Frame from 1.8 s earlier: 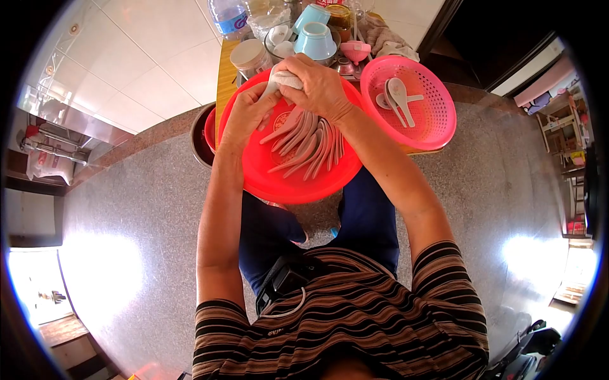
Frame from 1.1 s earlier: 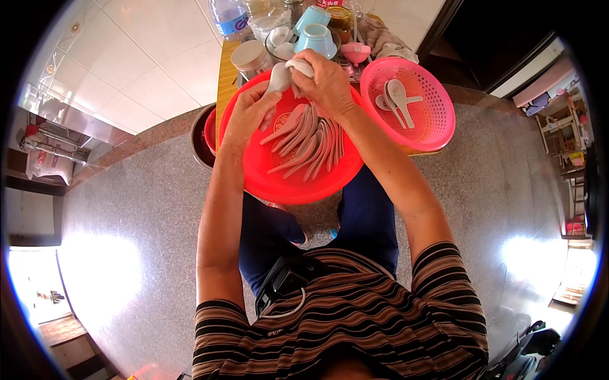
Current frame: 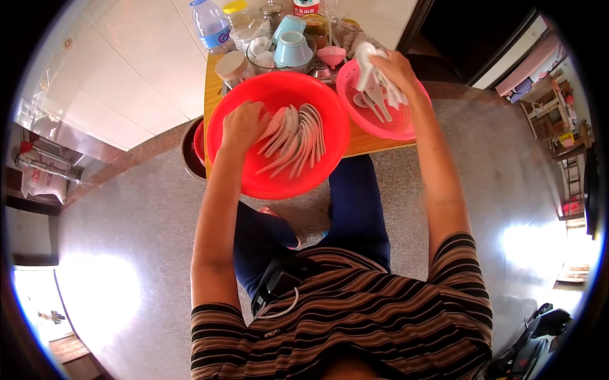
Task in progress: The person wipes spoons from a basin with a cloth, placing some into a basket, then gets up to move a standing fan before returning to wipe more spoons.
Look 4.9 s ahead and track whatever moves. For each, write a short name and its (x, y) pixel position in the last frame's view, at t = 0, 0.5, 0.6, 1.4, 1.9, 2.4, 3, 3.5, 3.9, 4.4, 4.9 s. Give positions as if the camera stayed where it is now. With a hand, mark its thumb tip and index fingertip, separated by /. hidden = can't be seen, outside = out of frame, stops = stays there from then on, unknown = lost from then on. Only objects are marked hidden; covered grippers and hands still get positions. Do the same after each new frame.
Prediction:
white wiping cloth: (378, 76) (389, 82) (373, 77) (283, 77) (279, 74) (280, 67) (281, 74) (274, 67) (270, 72) stops
white ceramic soup spoon: (364, 61) (375, 92) stops
white ceramic soup spoon: hidden hidden hidden (260, 115) (257, 98) (264, 86) (262, 69) (257, 79) (263, 85) (263, 85) (259, 81)
left hand: (268, 115)/(261, 112) (263, 136)/(259, 133) (263, 135)/(259, 132) (269, 127)/(255, 124) (254, 96)/(258, 108) (258, 85)/(266, 92) (260, 89)/(259, 77) (256, 94)/(262, 102) (260, 96)/(265, 108) (258, 96)/(263, 108) (256, 95)/(262, 100)
right hand: (370, 59)/(372, 64) (370, 72)/(383, 64) (354, 56)/(370, 46) (276, 68)/(280, 59) (274, 72)/(276, 61) (273, 66)/(276, 59) (262, 72)/(275, 62) (268, 73)/(272, 58) (267, 77)/(270, 67) stops

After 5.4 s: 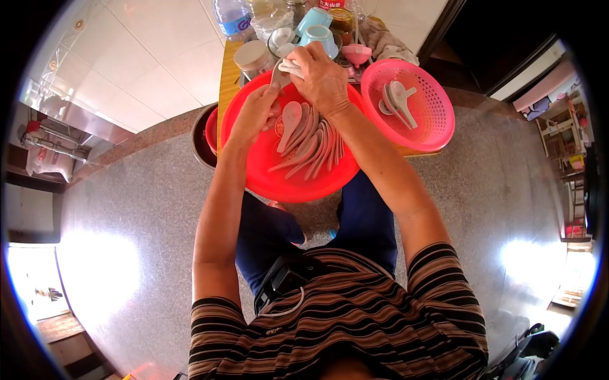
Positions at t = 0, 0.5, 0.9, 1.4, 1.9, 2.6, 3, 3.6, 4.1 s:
white wiping cloth: (291, 67) (296, 63) (288, 72) (287, 73) (309, 87) (423, 111) (419, 109) (307, 77) (298, 60)
white ceramic soup spoon: (279, 78) (278, 73) (275, 83) (272, 78) (289, 58) (400, 89) (393, 94) (396, 107) (396, 107)
white ceramic soup spoon: (290, 119) (290, 119) (290, 119) (290, 119) (290, 119) (291, 116) (292, 117) (284, 105) (276, 79)
left hand: (277, 86)/(282, 99) (276, 82)/(282, 77) (282, 87)/(285, 83) (271, 81)/(278, 78) (282, 90)/(283, 75) (287, 122)/(272, 123) (293, 138)/(278, 133) (271, 114)/(263, 115) (269, 93)/(271, 100)
right hand: (291, 71)/(293, 60) (293, 67)/(294, 54) (284, 75)/(283, 64) (282, 77)/(285, 64) (283, 68)/(296, 58) (407, 88)/(411, 81) (399, 92)/(405, 86) (282, 68)/(291, 54) (291, 61)/(294, 49)

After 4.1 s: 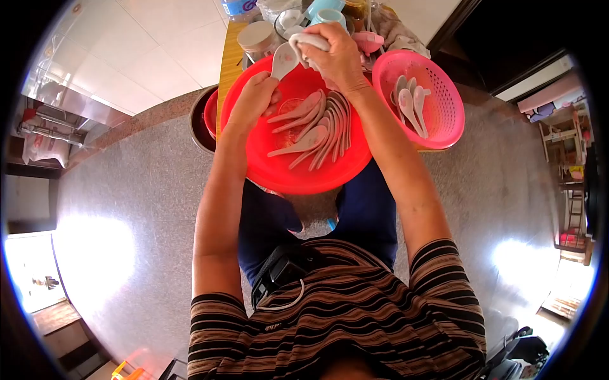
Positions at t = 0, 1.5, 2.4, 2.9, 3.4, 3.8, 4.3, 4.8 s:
white wiping cloth: (308, 46) (289, 60) (294, 49) (299, 47) (309, 37) (312, 35) (313, 51) (437, 99)
white ceramic soup spoon: (283, 64) (281, 50) (277, 47) (282, 55) (284, 44) (288, 43) (292, 36) (416, 75)
left hand: (275, 78)/(276, 86) (271, 60)/(278, 74) (278, 60)/(282, 54) (285, 63)/(288, 56) (277, 56)/(285, 52) (280, 59)/(288, 54) (302, 73)/(296, 46) (290, 58)/(286, 45)
right hand: (301, 46)/(304, 33) (279, 67)/(282, 53) (285, 54)/(288, 41) (290, 51)/(291, 37) (299, 36)/(302, 30) (301, 32)/(306, 29) (294, 39)/(300, 31) (422, 71)/(426, 59)

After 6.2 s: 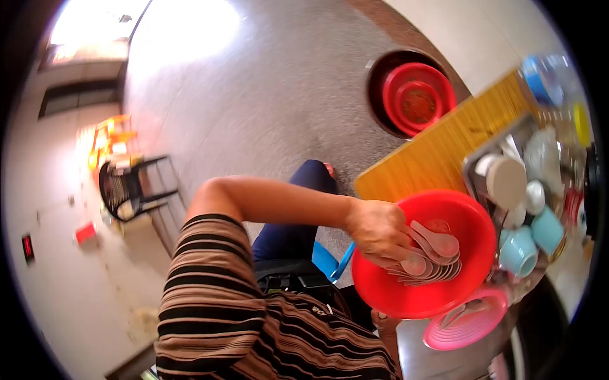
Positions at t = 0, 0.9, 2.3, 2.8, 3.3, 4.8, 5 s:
white wiping cloth: hidden (259, 173) (163, 231) (151, 277) (188, 301) (206, 354) (212, 359)
cream standing fan: hidden (178, 307) (178, 307) (178, 307) (178, 307) (160, 310) (160, 312)
left hand: (395, 263)/(390, 250) (139, 234)/(142, 230) (195, 324)/(198, 322) (198, 340)/(200, 339) (169, 320)/(169, 321) (161, 315)/(157, 311) (162, 314)/(158, 311)
right hand: (378, 304)/(381, 299) (243, 158)/(254, 160) (165, 236)/(166, 233) (151, 281)/(154, 277) (186, 297)/(188, 298) (203, 349)/(208, 349) (209, 354)/(213, 355)

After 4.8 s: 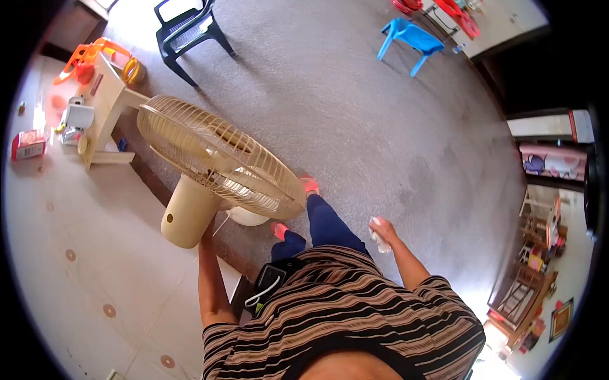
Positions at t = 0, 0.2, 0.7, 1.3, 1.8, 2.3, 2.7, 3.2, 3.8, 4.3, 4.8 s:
white wiping cloth: (380, 237) (373, 278) (363, 276) (371, 263) (302, 216) (273, 192) (272, 193) (271, 193) (382, 219) (426, 153) (398, 61)
cream standing fan: (221, 179) (230, 172) (257, 146) (272, 139) (248, 148) stops
left hand: (216, 205)/(202, 198) (220, 203)/(208, 194) (241, 171)/(231, 160) (250, 173)/(238, 162) (238, 285)/(235, 279) (241, 294)/(241, 292) (243, 293)/(243, 291) (244, 296)/(244, 293) (263, 279)/(262, 277) (344, 221)/(342, 221) (350, 148)/(350, 152)
right hand: (371, 223)/(375, 223) (363, 266)/(367, 267) (356, 261)/(358, 261) (361, 248)/(364, 249) (289, 199)/(293, 194) (274, 173)/(262, 160) (273, 175)/(267, 161) (255, 174)/(253, 160) (387, 200)/(385, 204) (421, 136)/(420, 140) (446, 110)/(447, 113)

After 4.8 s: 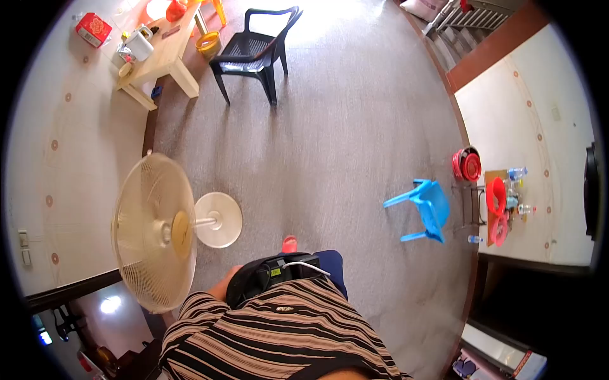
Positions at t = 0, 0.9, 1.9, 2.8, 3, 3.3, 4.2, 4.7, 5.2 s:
white wiping cloth: (345, 246) (407, 102) hidden outside outside outside outside outside outside
left hand: (249, 270)/(250, 270) (270, 90)/(260, 97) (267, 20)/(265, 23) (253, 10)/(254, 15) (225, 3)/(226, 6) (237, 2)/(238, 5) outside outside outside
right hand: (352, 311)/(352, 313) (405, 94)/(405, 97) outside outside outside outside outside outside outside/(199, 0)

